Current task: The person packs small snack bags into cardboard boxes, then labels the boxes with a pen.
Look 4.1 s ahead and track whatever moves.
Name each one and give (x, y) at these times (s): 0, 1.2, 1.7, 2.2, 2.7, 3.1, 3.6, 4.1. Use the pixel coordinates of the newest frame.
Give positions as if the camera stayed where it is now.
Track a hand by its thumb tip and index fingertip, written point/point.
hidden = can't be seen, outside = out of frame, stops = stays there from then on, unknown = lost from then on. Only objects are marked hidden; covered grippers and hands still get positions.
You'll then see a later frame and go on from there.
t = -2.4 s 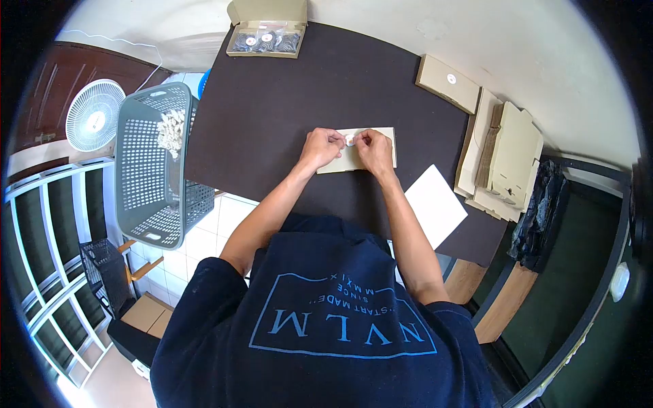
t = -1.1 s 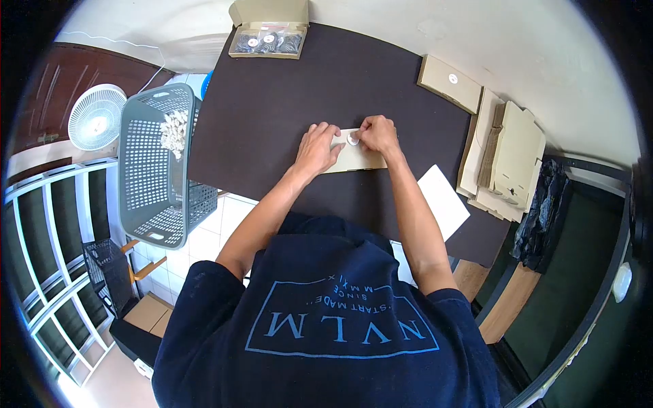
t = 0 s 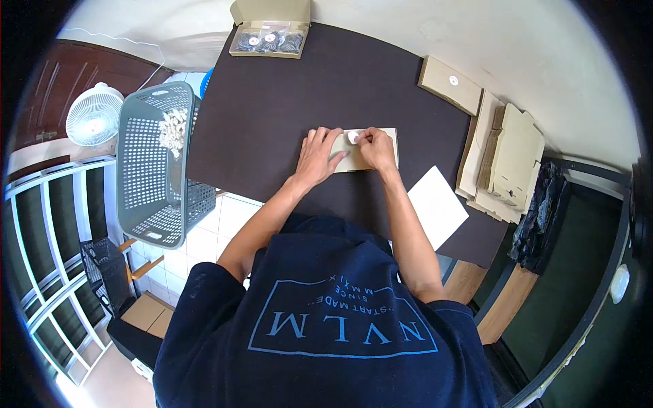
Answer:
closed brown cardboard box: (356, 150) (356, 150) (356, 150) (357, 151) (366, 146) (452, 89) (456, 80) (456, 82)
round white sticker: (353, 137) (353, 141) (352, 141) (351, 142) (362, 138) (450, 79) (458, 74) (458, 74)
left hand: (344, 154)/(341, 132) (344, 158)/(349, 142) (345, 161)/(349, 142) (326, 149)/(307, 134) (338, 152)/(324, 137) (430, 83)/(421, 68) (422, 74)/(411, 61) (234, 46)/(223, 39)
right hand: (360, 137)/(360, 138) (355, 139)/(366, 140) (358, 143)/(367, 142) (358, 140)/(374, 147) (395, 156)/(405, 154) (470, 108)/(479, 112) (463, 109)/(479, 103) (436, 151)/(440, 147)

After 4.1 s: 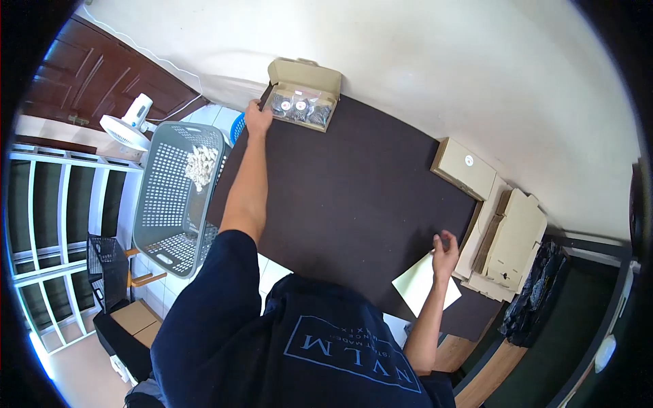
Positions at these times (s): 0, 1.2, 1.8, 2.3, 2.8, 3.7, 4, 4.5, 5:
brown cardboard box with snack bags: (301, 105) (373, 197) (363, 226) (363, 229) (360, 234) (357, 220) stops
left hand: (267, 107)/(257, 97) (336, 176)/(338, 168) (333, 203)/(333, 200) (331, 214)/(334, 201) (328, 244)/(345, 225) (342, 239)/(324, 213) stops
right hand: (436, 237)/(442, 232) (407, 206)/(422, 194) (407, 229)/(411, 224) (398, 239)/(403, 224) (364, 265)/(377, 245) (358, 250)/(370, 230) stops

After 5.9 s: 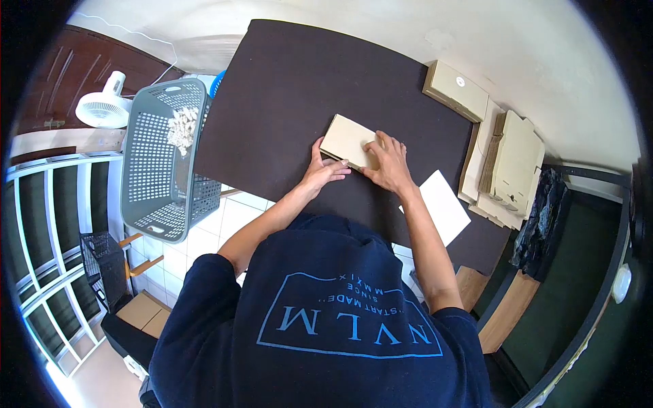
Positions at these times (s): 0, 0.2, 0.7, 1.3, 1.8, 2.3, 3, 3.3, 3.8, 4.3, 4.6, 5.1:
round white sticker: hidden hidden hidden hidden hidden hidden hidden (447, 187) (447, 188) (458, 190) (396, 152) (366, 144)
left hand: (346, 161)/(321, 140) (345, 161)/(319, 140) (345, 160)/(320, 139) (346, 160)/(318, 138) (347, 161)/(318, 138) (339, 147)/(325, 124) (335, 137)/(327, 122) (404, 161)/(407, 155) (425, 194)/(439, 179) (426, 196)/(439, 181) (393, 190)/(391, 185) (355, 156)/(361, 143)
right hand: (365, 170)/(368, 147) (366, 168)/(371, 145) (365, 168)/(371, 147) (365, 167)/(372, 147) (363, 169)/(370, 148) (342, 167)/(360, 142) (408, 167)/(416, 162) (448, 188)/(449, 183) (450, 190)/(451, 188) (461, 193)/(463, 194) (404, 155)/(407, 154) (374, 144)/(377, 145)

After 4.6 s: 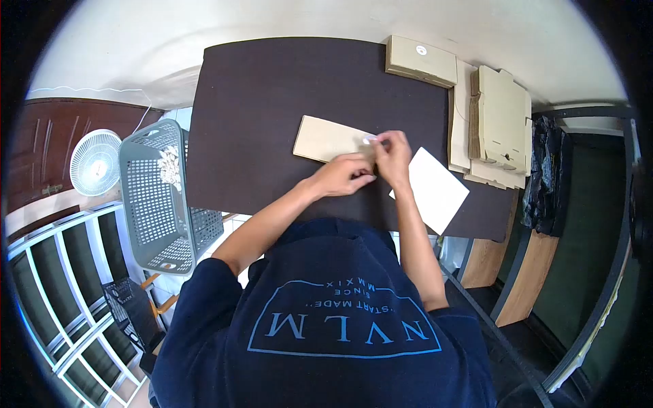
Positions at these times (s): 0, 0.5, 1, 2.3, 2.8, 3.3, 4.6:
round white sticker: (368, 141) (338, 140) stops
left hand: (371, 180)/(369, 175) (327, 155)/(330, 141) (326, 158)/(333, 142) (327, 160)/(327, 141) (328, 158)/(325, 138) (328, 158)/(329, 139) (329, 159)/(332, 148)
right hand: (377, 142)/(380, 140) (345, 138)/(349, 139) (343, 139)/(347, 135) (342, 142)/(345, 139) (342, 138)/(344, 137) (342, 135)/(345, 133) (342, 144)/(355, 132)

